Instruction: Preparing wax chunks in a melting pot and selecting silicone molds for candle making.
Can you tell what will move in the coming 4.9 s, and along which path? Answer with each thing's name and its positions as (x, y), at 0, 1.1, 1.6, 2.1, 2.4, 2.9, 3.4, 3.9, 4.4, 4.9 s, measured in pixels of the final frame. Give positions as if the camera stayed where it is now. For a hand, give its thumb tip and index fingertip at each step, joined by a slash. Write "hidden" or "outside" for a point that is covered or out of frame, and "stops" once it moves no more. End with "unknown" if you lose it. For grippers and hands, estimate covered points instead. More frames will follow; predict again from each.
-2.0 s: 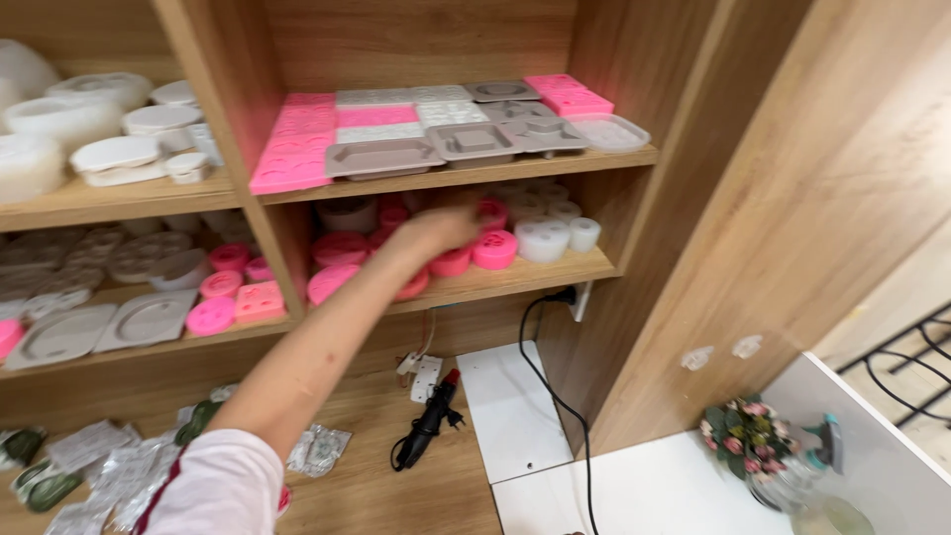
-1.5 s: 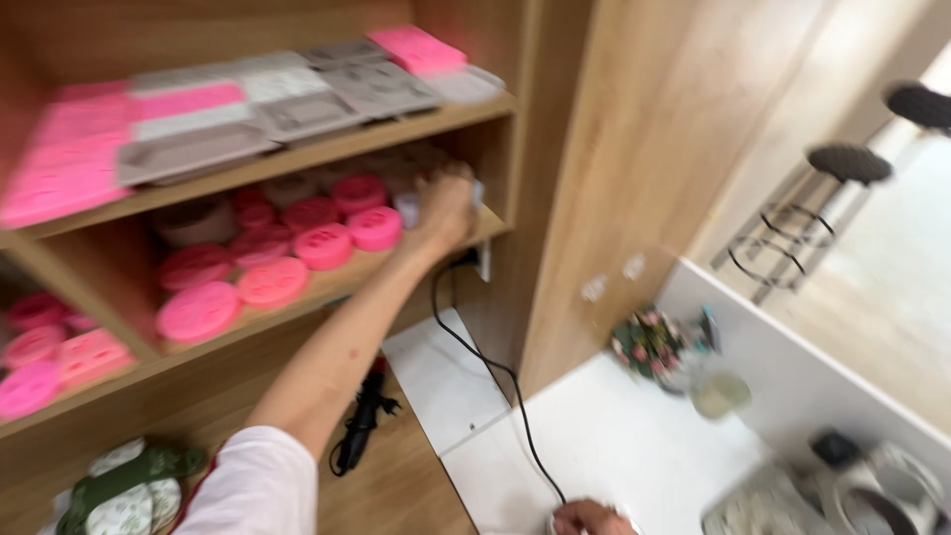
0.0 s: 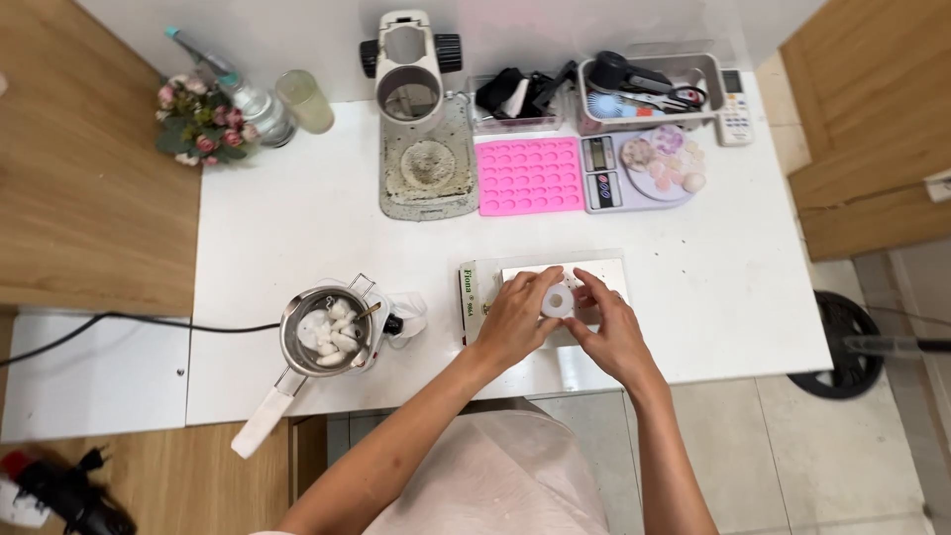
steel melting pot with white handle: (327, 330) (347, 326) (393, 284) (530, 240) (539, 231) stops
thin gold spoon: (366, 312) (359, 321) (422, 300) (571, 261) (576, 256) stops
left hand: (554, 324)/(555, 268) (314, 389)/(328, 413) (339, 356)/(345, 389) (456, 282)/(442, 313) (467, 269)/(452, 298) (464, 268)/(447, 291) stops
right hand: (561, 323)/(571, 271) (379, 302)/(382, 298) (473, 290)/(462, 280) (630, 254)/(612, 247) stops

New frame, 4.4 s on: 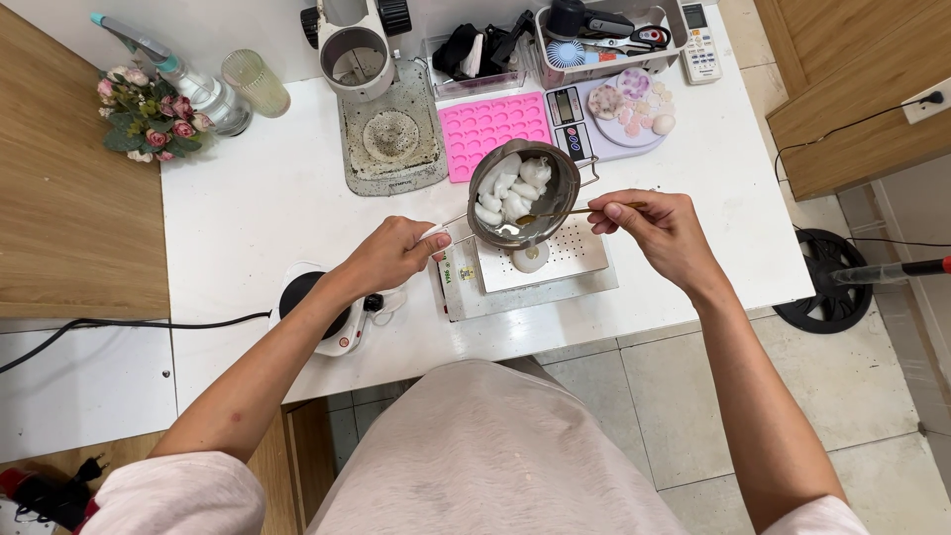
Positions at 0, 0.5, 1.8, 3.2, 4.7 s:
steel melting pot with white handle: (523, 195) (523, 193) (526, 196) (525, 194) (484, 188)
left hand: (450, 237)/(433, 262) (451, 236)/(434, 262) (453, 237)/(434, 262) (452, 236)/(435, 261) (419, 243)/(417, 278)
right hand: (608, 207)/(592, 204) (607, 205)/(592, 201) (608, 205)/(592, 202) (607, 203)/(592, 199) (584, 191)/(567, 189)

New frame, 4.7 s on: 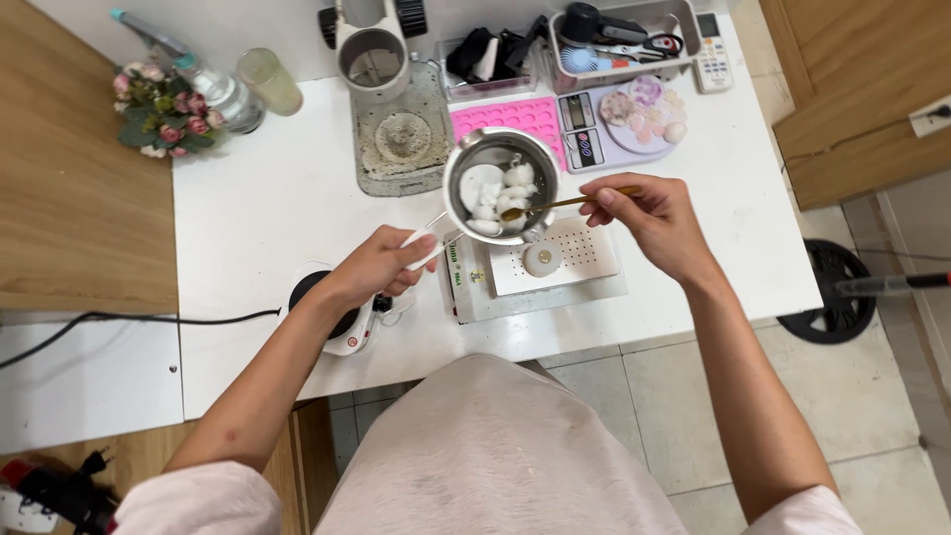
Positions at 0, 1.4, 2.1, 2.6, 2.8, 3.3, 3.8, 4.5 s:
steel melting pot with white handle: (499, 186) (299, 339) stops
thin gold spoon: (556, 205) (335, 302) stops
left hand: (430, 238)/(426, 272) (284, 398)/(293, 387) (325, 390)/(331, 378) (308, 395)/(314, 381) (294, 395)/(302, 381) (281, 405)/(303, 386) (230, 467)/(254, 446) (231, 484)/(253, 460)
right hand: (598, 193)/(581, 190) (405, 331)/(410, 316) (400, 329)/(405, 318) (402, 336)/(408, 323) (401, 340)/(406, 332) (384, 349)/(387, 337) (378, 350)/(382, 342) (381, 358)/(389, 346)

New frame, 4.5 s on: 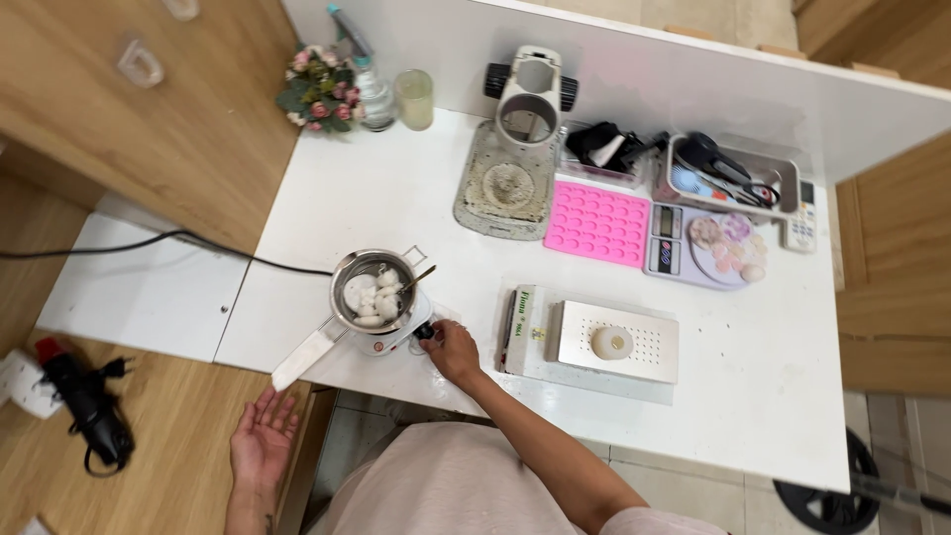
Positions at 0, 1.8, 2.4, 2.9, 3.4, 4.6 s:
tall translucent white silicone mold: hidden outside outside hidden hidden (338, 475)
right hand: (422, 343)/(432, 335) (80, 511)/(77, 508) outside outside outside (335, 524)/(325, 469)

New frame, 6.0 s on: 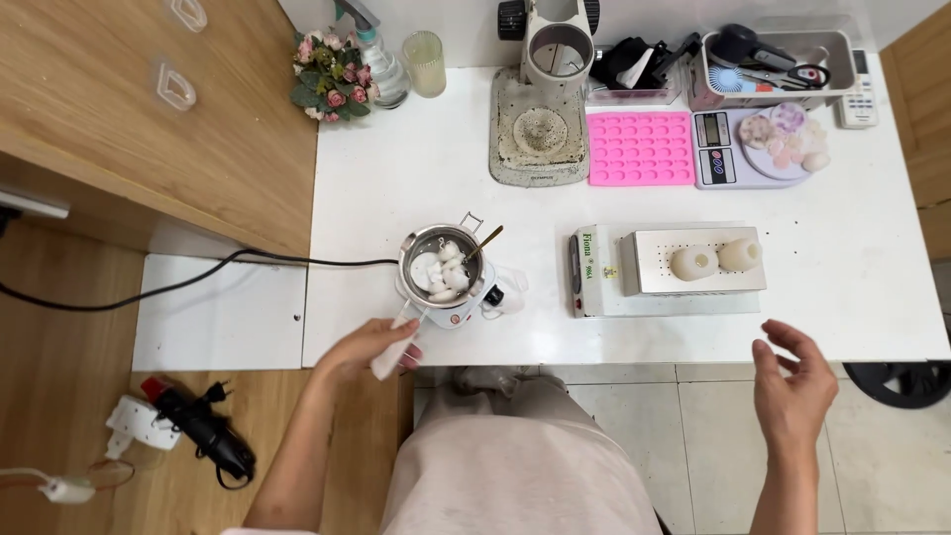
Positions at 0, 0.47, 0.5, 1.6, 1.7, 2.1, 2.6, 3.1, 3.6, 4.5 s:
steel melting pot with white handle: (441, 266) (458, 263) (462, 260) (767, 171) (776, 178) (780, 172) (781, 170) (785, 170) stops
thin gold spoon: (483, 244) (483, 244) (483, 244) (860, 189) (867, 197) (862, 195) stops
left hand: (417, 326)/(408, 335) (421, 320)/(425, 346) (424, 319)/(429, 345) (696, 196)/(663, 223) (707, 198)/(672, 222) (714, 192)/(673, 211) (717, 188)/(679, 207) stops
right hand: (762, 343)/(774, 324) (539, 269)/(554, 238) (538, 262)/(552, 230) (895, 196)/(875, 192) (894, 203)/(877, 196) (886, 206)/(871, 199) stops

